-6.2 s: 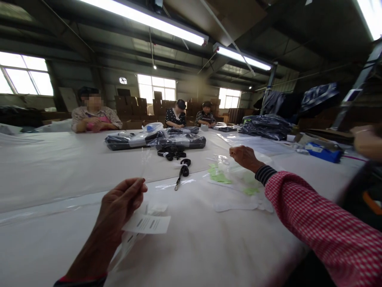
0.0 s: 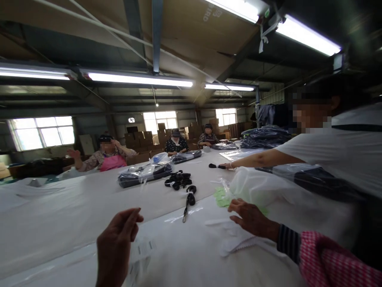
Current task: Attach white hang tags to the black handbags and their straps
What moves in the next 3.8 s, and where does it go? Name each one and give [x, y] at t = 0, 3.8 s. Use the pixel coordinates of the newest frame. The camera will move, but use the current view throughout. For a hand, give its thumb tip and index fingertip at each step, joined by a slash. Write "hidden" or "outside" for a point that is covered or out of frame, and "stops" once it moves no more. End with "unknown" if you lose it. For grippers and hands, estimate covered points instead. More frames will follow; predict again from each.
bunch of white hang tags: [141, 257] [156, 220]
left hand: [140, 211]/[138, 212] [175, 208]/[180, 214]
right hand: [234, 219]/[230, 215] [180, 186]/[179, 177]

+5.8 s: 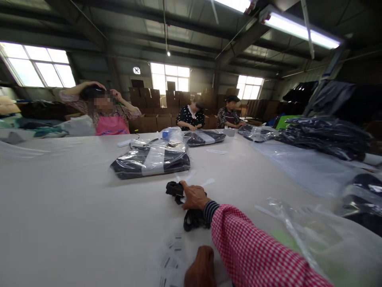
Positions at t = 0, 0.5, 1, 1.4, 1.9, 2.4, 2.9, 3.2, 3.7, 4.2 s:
bunch of white hang tags: [172, 261] [159, 273] outside outside [191, 276] [192, 285] outside outside outside [162, 275]
coiled black strap with metal clasp: [234, 245] [234, 245] [234, 245] [234, 245] [234, 245] [234, 245] [234, 245] [234, 245] [236, 255] [228, 219]
bunch of bundled black straps: [188, 203] [186, 225] stops
right hand: [184, 213]/[180, 186] [209, 179]/[208, 177] [209, 181]/[212, 182] [246, 217]/[248, 218] outside outside outside [304, 244]/[294, 230] [235, 239]/[235, 225] [222, 218]/[219, 195]

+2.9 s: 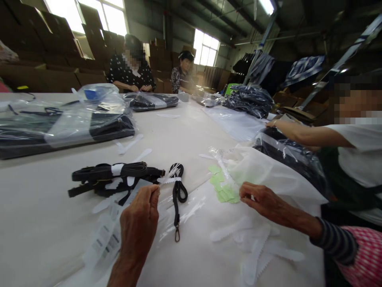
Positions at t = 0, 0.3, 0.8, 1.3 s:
bunch of white hang tags: [106, 238] [91, 247] [95, 246] [59, 237]
coiled black strap with metal clasp: [178, 190] [178, 190] [179, 195] [167, 169]
left hand: [157, 191]/[157, 191] [151, 192]/[154, 194] [149, 200]/[157, 202] [24, 226]/[37, 220]
right hand: [243, 198]/[245, 202] [223, 171]/[219, 165] [176, 183]/[177, 174] [158, 169]/[156, 150]

